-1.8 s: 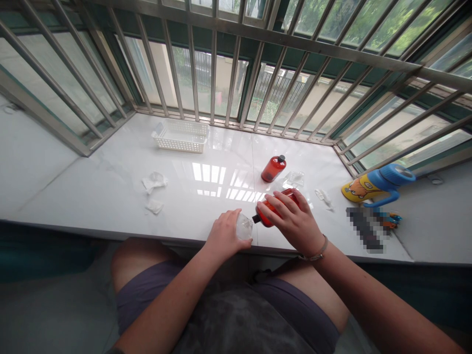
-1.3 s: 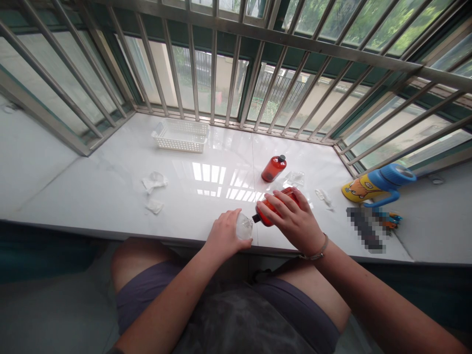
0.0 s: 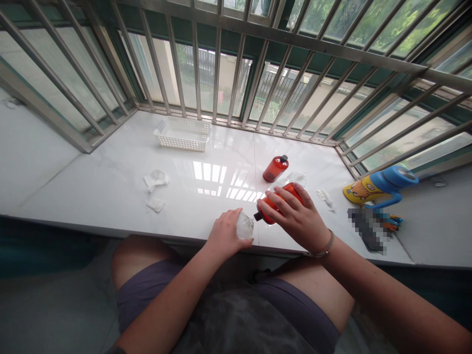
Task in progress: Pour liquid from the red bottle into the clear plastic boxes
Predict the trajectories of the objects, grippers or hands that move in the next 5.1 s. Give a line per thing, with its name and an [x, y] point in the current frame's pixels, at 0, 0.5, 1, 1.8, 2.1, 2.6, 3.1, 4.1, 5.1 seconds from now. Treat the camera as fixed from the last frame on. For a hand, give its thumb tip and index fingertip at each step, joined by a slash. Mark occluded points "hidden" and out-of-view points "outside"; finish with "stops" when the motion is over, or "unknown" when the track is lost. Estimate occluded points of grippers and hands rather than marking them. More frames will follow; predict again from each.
red bottle with white label: [279, 204] [276, 208] [283, 217] [272, 217] [271, 216] [271, 216] [272, 215] [276, 220] [276, 220]
black bottle cap: hidden hidden [309, 218] [309, 218] [309, 218] [309, 218] [300, 214] [290, 212] [283, 214]
clear square container: [245, 228] [245, 228] [236, 226] [229, 216] stops
left hand: [250, 240]/[243, 210] [249, 240]/[243, 210] [244, 241]/[236, 210] [216, 233]/[203, 200] [182, 222]/[180, 221] [223, 237]/[228, 237] [283, 233]/[282, 194] [283, 227]/[283, 206] [286, 229]/[283, 208]
right hand: [276, 209]/[257, 204] [275, 212]/[259, 202] [271, 222]/[288, 204] [278, 228]/[292, 208] [312, 223]/[315, 217] [306, 218]/[309, 213] [297, 219]/[301, 204] [288, 219]/[299, 191] [304, 218]/[309, 208]

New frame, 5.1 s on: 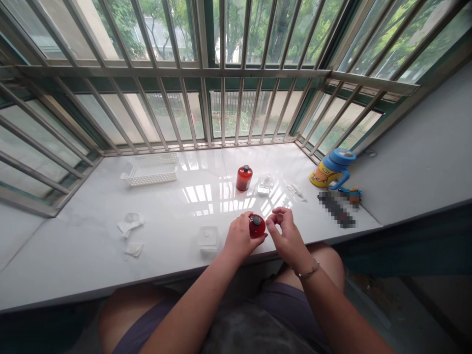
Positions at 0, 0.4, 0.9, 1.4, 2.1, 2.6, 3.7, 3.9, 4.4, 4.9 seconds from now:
red bottle with white label: [256, 227] [256, 227] [255, 212] stops
black bottle cap: [257, 221] [257, 221] [260, 203] stops
white spray pump with tube: [298, 194] [298, 194] [298, 194] [298, 193] [299, 193] hidden [215, 240] stops
left hand: [263, 234]/[255, 216] [261, 232]/[255, 215] [257, 251]/[255, 228] [191, 293]/[199, 281] [208, 253]/[201, 232] [220, 245]/[208, 228] stops
right hand: [267, 222]/[271, 211] [260, 226]/[265, 212] [264, 209]/[264, 196] [285, 197]/[288, 191] [300, 194]/[304, 193] unknown

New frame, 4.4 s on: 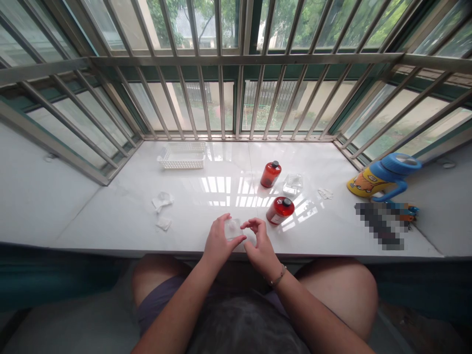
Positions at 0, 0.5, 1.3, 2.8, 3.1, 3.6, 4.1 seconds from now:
red bottle with white label: [280, 210] [280, 210] [280, 210] [325, 199] stops
clear square container: [233, 230] [232, 230] [231, 230] [289, 202] [294, 201] stops
white spray pump with tube: [235, 227] [235, 226] [233, 227] [291, 198] [296, 197] stops
left hand: [242, 236]/[229, 215] [241, 236]/[229, 215] [232, 233]/[229, 216] [295, 213]/[287, 192] [303, 217]/[291, 186] [271, 174]/[270, 163] [264, 167]/[265, 164]
right hand: [246, 242]/[248, 223] [242, 242]/[245, 222] [232, 228]/[234, 222] [325, 194]/[326, 186] [325, 193]/[325, 187] [322, 188]/[323, 181] [291, 179]/[292, 174]

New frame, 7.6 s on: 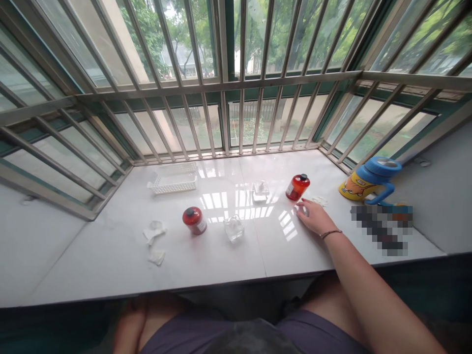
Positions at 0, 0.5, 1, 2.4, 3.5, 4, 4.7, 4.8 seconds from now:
clear square container: [234, 229] [234, 229] [234, 229] [225, 249] [232, 217] stops
crumpled white tissue: [154, 231] [154, 231] [154, 231] [154, 231] [154, 231] [157, 230] [227, 252] [229, 253]
right hand: [299, 211]/[297, 206] [304, 248]/[302, 244] [285, 245]/[280, 240] stops

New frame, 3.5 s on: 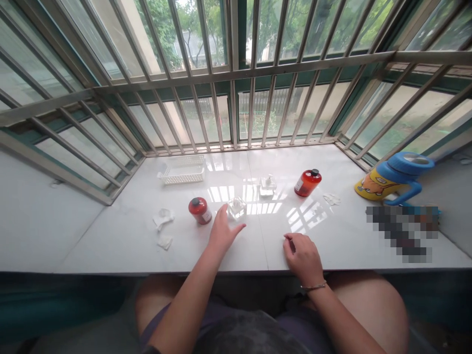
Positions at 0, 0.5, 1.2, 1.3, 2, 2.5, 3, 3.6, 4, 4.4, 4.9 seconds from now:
crumpled white tissue: [162, 217] [165, 218] [229, 244] [232, 245] [249, 233] [252, 215] [256, 229] [290, 219] [270, 211] [255, 241] [214, 247]
left hand: [243, 225]/[230, 208] [164, 225]/[166, 221] [217, 254]/[229, 240] [219, 256]/[232, 240] [242, 247]/[249, 232] [251, 225]/[252, 213] [248, 238]/[255, 226] [293, 234]/[295, 221] [267, 217]/[271, 209] [244, 252]/[257, 239] [205, 249]/[215, 238]

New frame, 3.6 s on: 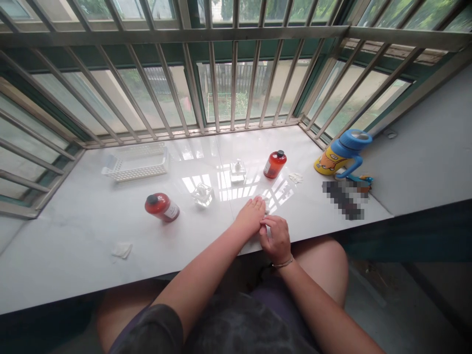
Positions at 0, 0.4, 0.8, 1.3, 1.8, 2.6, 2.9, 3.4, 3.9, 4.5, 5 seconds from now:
clear square container: [203, 196] [203, 196] [203, 196] [203, 196] [203, 196] [203, 196] [222, 223] [230, 233] stops
crumpled white tissue: [260, 203] [241, 197] [227, 230] [178, 248] [130, 236] [125, 231] stops
left hand: [263, 216]/[264, 204] [238, 205]/[242, 195] [215, 243]/[228, 228] [165, 253]/[179, 238] [131, 233]/[121, 229] [210, 200]/[197, 189] [226, 231]/[219, 211] [241, 246]/[229, 217] [241, 238]/[232, 220] [238, 236]/[232, 220] [233, 238]/[232, 221]
right hand: [264, 228]/[260, 224] [262, 228]/[259, 224] [262, 227]/[258, 224] [259, 228]/[257, 226] [258, 228]/[256, 226] [259, 227]/[255, 225] [258, 227]/[255, 225] [256, 227]/[253, 225] [238, 246]/[242, 226] [230, 236]/[237, 217] [231, 233]/[238, 214]

